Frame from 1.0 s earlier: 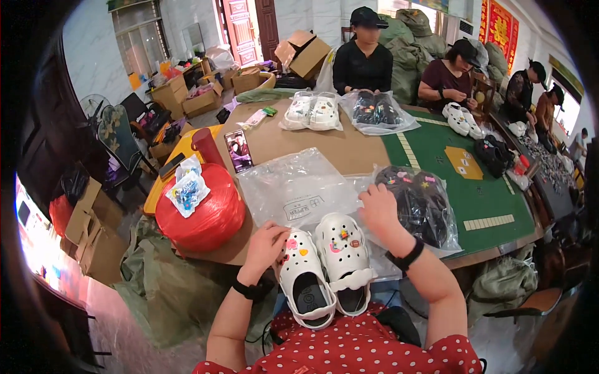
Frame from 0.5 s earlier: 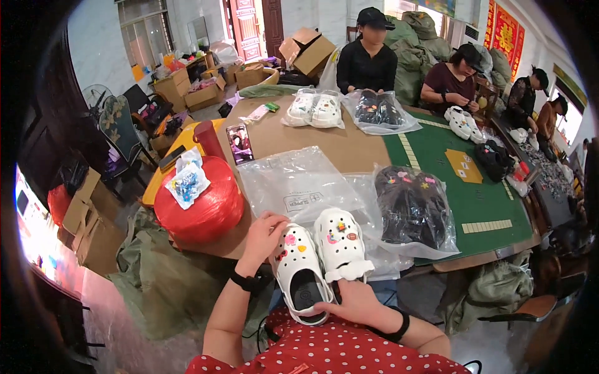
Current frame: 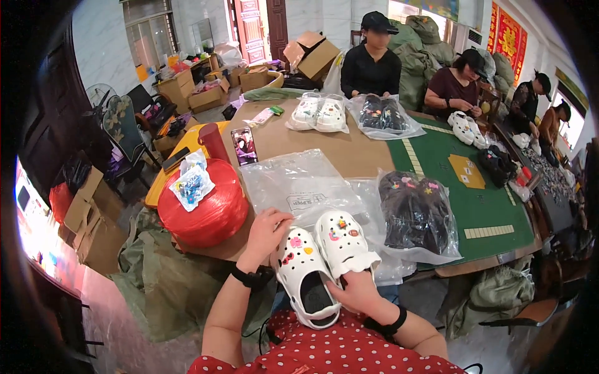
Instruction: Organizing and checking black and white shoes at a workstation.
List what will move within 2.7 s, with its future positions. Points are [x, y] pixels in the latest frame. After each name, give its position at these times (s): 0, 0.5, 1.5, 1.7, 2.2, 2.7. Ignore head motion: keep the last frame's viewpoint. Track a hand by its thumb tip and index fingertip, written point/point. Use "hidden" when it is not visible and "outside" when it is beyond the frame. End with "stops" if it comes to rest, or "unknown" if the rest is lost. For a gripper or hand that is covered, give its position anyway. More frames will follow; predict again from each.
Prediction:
white clog with charms (left shoe): [305, 277] [301, 284] [310, 278] [312, 274] [307, 263] [299, 264]
white clog with charms (right shoe): [346, 253] [340, 253] [352, 248] [353, 246] [351, 241] [344, 253]
clear plastic bag with printed label: [299, 189] [310, 192] [320, 198] [319, 197] [306, 201] [313, 204]
left hand: [288, 222]/[289, 217] [296, 229]/[307, 222] [268, 229]/[270, 223] [267, 235]/[266, 227] [280, 266]/[280, 254] [277, 263]/[275, 251]
right hand: [326, 282]/[334, 276] [325, 286]/[327, 275] [339, 277]/[340, 263] [340, 275]/[342, 261] [329, 266]/[338, 260] [357, 272]/[357, 252]

